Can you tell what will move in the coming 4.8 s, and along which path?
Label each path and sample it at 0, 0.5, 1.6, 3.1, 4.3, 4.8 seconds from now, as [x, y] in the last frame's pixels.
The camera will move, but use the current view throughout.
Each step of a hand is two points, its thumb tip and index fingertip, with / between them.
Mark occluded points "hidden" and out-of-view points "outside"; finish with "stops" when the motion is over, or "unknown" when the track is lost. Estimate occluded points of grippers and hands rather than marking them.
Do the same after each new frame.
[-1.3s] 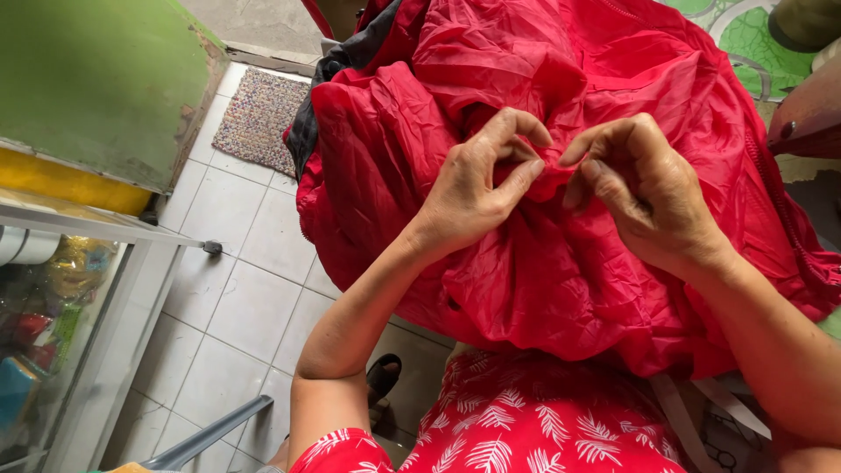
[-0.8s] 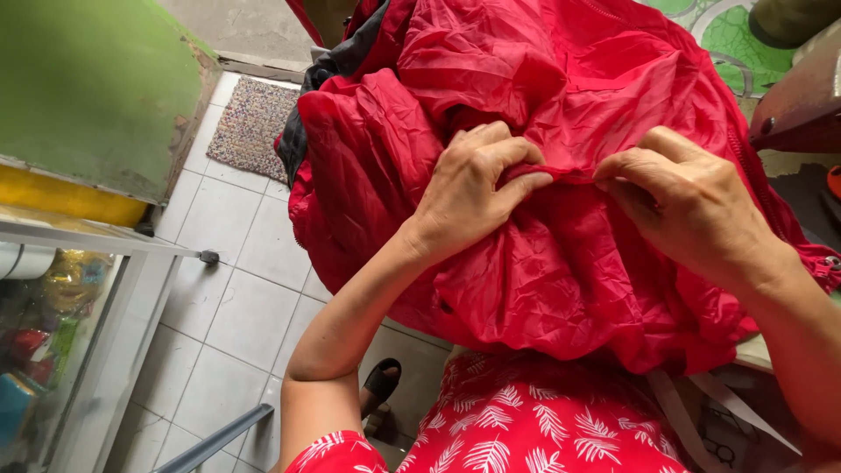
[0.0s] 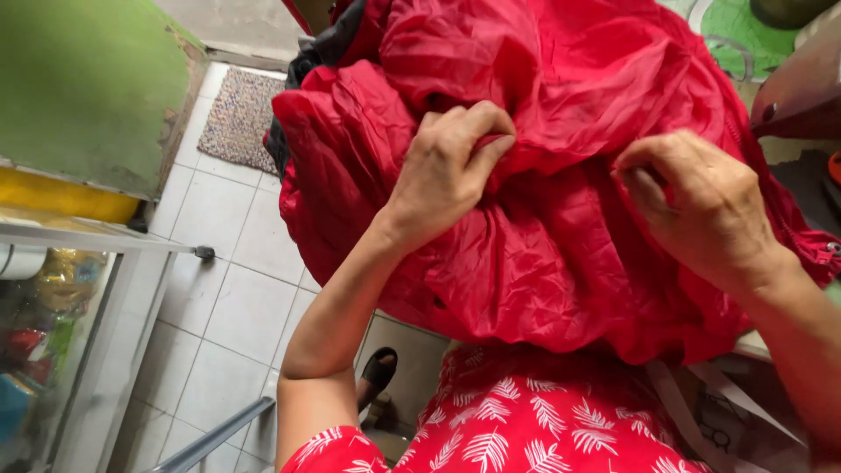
left hand: [509, 141]/[508, 145] [514, 152]/[522, 175] [517, 196]/[524, 204] [554, 170]/[554, 141] [534, 168]/[537, 138] [554, 184]/[546, 137]
right hand: [625, 165]/[624, 165] [579, 156]/[581, 155] [561, 161]/[565, 152] [578, 158]/[589, 157] [546, 167]/[548, 159] [581, 156]/[575, 152]

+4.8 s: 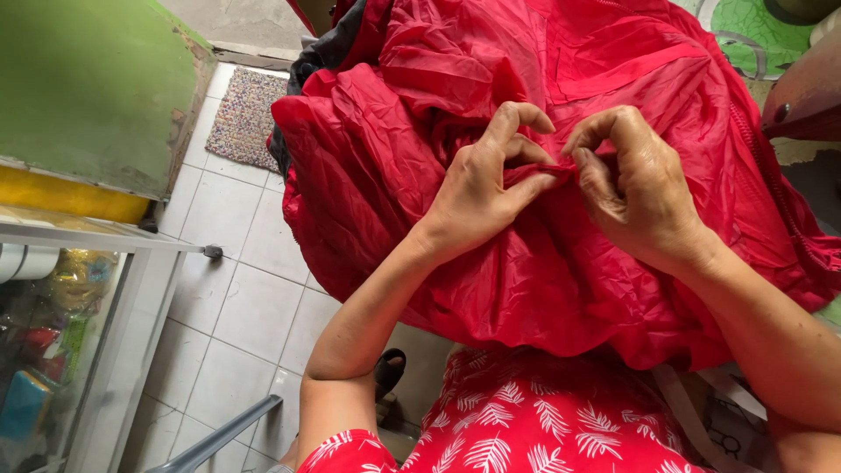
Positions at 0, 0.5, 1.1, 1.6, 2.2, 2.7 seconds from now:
red jacket with dark gray trim: [541, 175] [537, 175] [527, 179] [529, 178] [501, 101] [523, 135]
left hand: [556, 181]/[548, 133] [531, 146]/[516, 117] [455, 235]/[404, 146] [410, 173]/[423, 138] [467, 16]/outside [424, 107]/[395, 51]
right hand: [584, 152]/[579, 148] [579, 214]/[579, 219] [648, 221]/[660, 156] [674, 246]/[637, 199] [665, 117]/[652, 40] outside

